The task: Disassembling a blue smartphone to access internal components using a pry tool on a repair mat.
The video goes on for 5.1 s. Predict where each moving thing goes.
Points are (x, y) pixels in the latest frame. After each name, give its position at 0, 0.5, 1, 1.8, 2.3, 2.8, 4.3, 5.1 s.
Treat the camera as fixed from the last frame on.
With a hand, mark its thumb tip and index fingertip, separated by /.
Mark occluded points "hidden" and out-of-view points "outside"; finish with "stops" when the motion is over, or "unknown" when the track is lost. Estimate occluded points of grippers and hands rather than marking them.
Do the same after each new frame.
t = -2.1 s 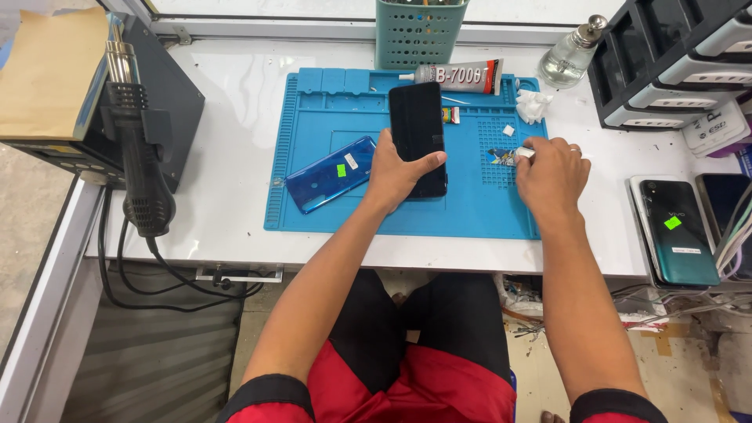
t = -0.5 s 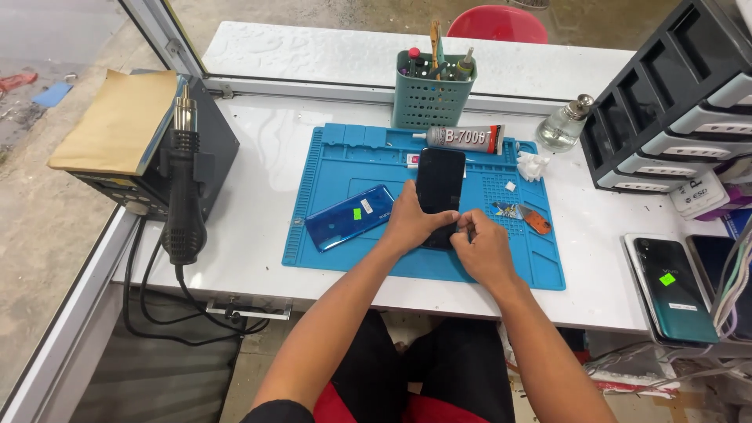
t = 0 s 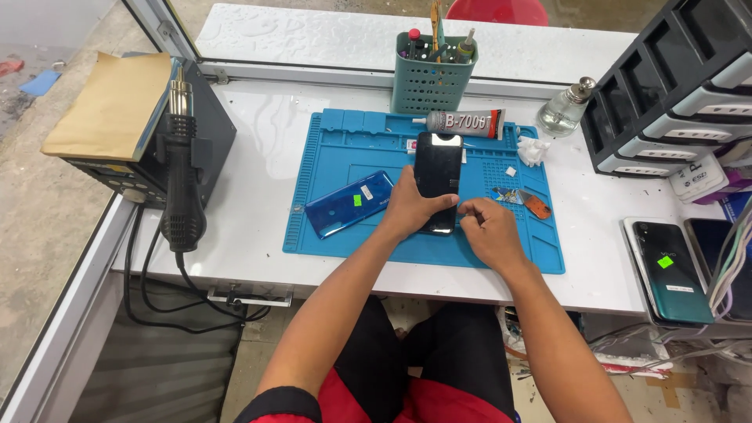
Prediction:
small SIM card tray: (464, 210) (487, 205) (487, 204) (487, 204) (487, 204) (487, 204) hidden hidden
left hand: (458, 199)/(426, 179) (454, 196)/(423, 176) (442, 179)/(424, 179) (439, 177)/(428, 176) (436, 175)/(427, 176) (436, 181)/(426, 175) (449, 199)/(431, 179) (455, 208)/(434, 181)
right hand: (471, 219)/(460, 214) (503, 203)/(493, 197) (454, 214)/(450, 209) (450, 217)/(445, 213) (448, 221)/(445, 214) (446, 223)/(444, 218) (460, 204)/(460, 185) (466, 201)/(463, 196)

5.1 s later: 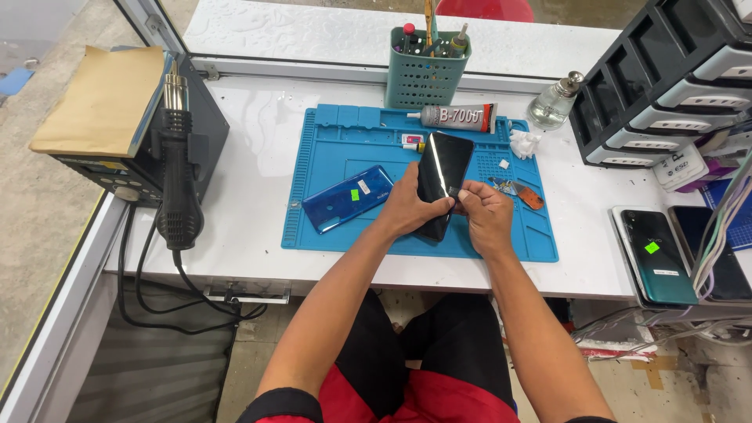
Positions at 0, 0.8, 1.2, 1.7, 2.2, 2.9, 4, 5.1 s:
smartphone with black screen: (442, 183) (440, 183) (442, 182) (438, 181) (438, 180) (439, 180) (441, 180) (428, 173)
right hand: (462, 193)/(459, 188) (464, 190)/(459, 184) (460, 189)/(453, 190) (459, 191)/(452, 196) (462, 190)/(447, 186) (466, 187)/(446, 180) (463, 195)/(467, 196) (491, 216)/(479, 216)

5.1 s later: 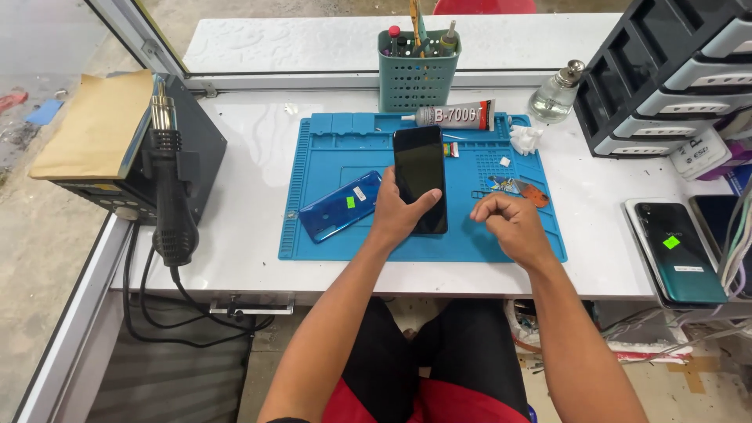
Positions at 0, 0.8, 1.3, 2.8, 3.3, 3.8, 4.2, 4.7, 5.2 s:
smartphone with black screen: (419, 179) (418, 180) (434, 188) (418, 201) (395, 204) (400, 204) (405, 211) (419, 200) (415, 169)
left hand: (442, 190)/(414, 168) (438, 189)/(413, 169) (446, 190)/(427, 175) (428, 232)/(414, 178) (421, 232)/(442, 169) (427, 235)/(444, 159) (433, 242)/(451, 166) (441, 240)/(437, 156) (433, 144)/(393, 175)
right hand: (488, 219)/(475, 219) (445, 215)/(442, 207) (454, 197)/(453, 166) (465, 202)/(453, 167) (447, 216)/(438, 176) (450, 212)/(443, 177) (460, 207)/(449, 186) (466, 192)/(462, 181) (464, 201)/(462, 187)

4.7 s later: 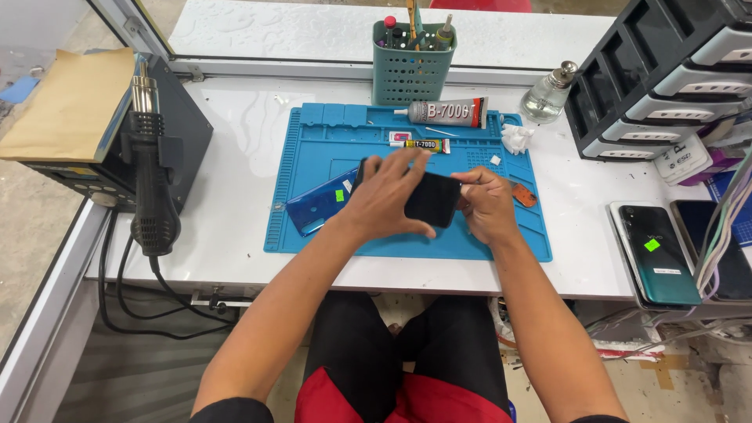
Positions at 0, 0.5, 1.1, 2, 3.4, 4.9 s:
smartphone with black screen: (411, 195) (409, 164) (402, 165) (419, 183) (426, 192) (428, 197)
left hand: (432, 236)/(431, 152) (429, 139)/(386, 169) (417, 157)/(398, 173) (435, 189)/(412, 180) (445, 229)/(399, 165) (434, 228)/(403, 168)
right hand: (458, 189)/(454, 178) (456, 198)/(454, 184) (440, 209)/(434, 189) (439, 205)/(435, 178) (445, 193)/(437, 200) (443, 198)/(441, 198)

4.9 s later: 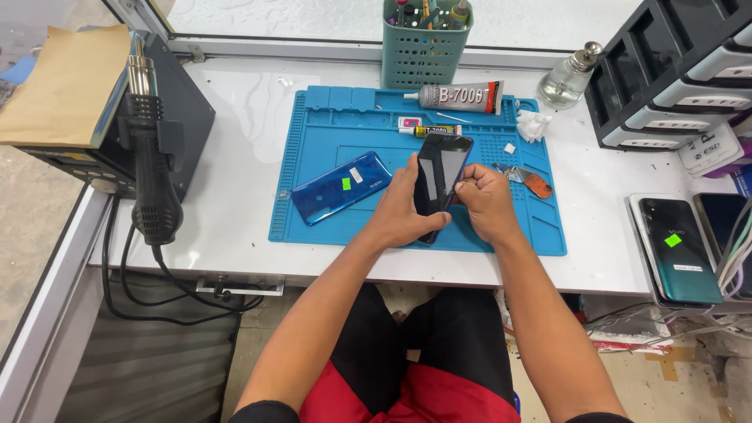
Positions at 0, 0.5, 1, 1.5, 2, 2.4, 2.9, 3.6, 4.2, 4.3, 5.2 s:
smartphone with black screen: (438, 184) (441, 186) (443, 186) (444, 187) (432, 181) (429, 178) (418, 178) (428, 183) (407, 152) stops
blue phone midframe: hidden hidden hidden hidden hidden hidden hidden hidden (421, 147) (419, 152) (448, 131)
left hand: (445, 217)/(413, 154) (445, 222)/(418, 156) (446, 226)/(419, 156) (442, 226)/(424, 152) (454, 189)/(428, 132) (452, 193)/(436, 134) (444, 207)/(450, 137) (445, 205)/(440, 150) (392, 113)/(430, 115) (388, 120)/(427, 118) (386, 126)/(419, 108)
right hand: (454, 186)/(452, 186) (465, 178)/(475, 134) (473, 170)/(477, 138) (485, 161)/(479, 144) (470, 166)/(467, 152) (461, 178)/(453, 155) (461, 194)/(451, 154) (467, 183)/(456, 149) (423, 215)/(434, 152) (419, 217)/(431, 155) (458, 187)/(448, 155)

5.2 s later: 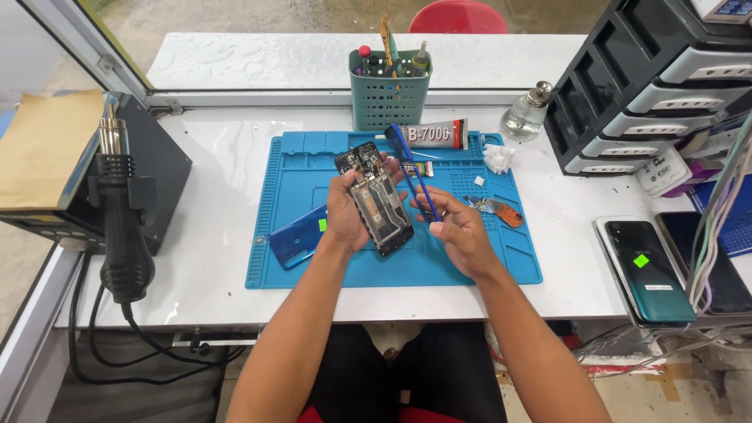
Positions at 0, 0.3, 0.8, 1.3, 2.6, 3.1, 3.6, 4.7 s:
smartphone with black screen: (374, 199) (369, 211) (381, 209) (383, 213) (390, 219) (398, 217) (399, 220) (403, 224)
blue phone midframe: (414, 174) (450, 180) (464, 184) stops
left hand: (355, 171)/(387, 152) (354, 181)/(388, 168) (387, 211)/(405, 167) (390, 227)/(407, 184) (374, 215)/(417, 199) (383, 207)/(426, 201) (388, 212)/(420, 204) (387, 213)/(414, 211)
right hand: (428, 226)/(418, 195) (454, 216)/(458, 182) (467, 220)/(481, 177) (462, 216)/(479, 181) (459, 210)/(463, 191) (441, 210)/(434, 201) (436, 208)/(428, 203) (412, 203)/(409, 189)

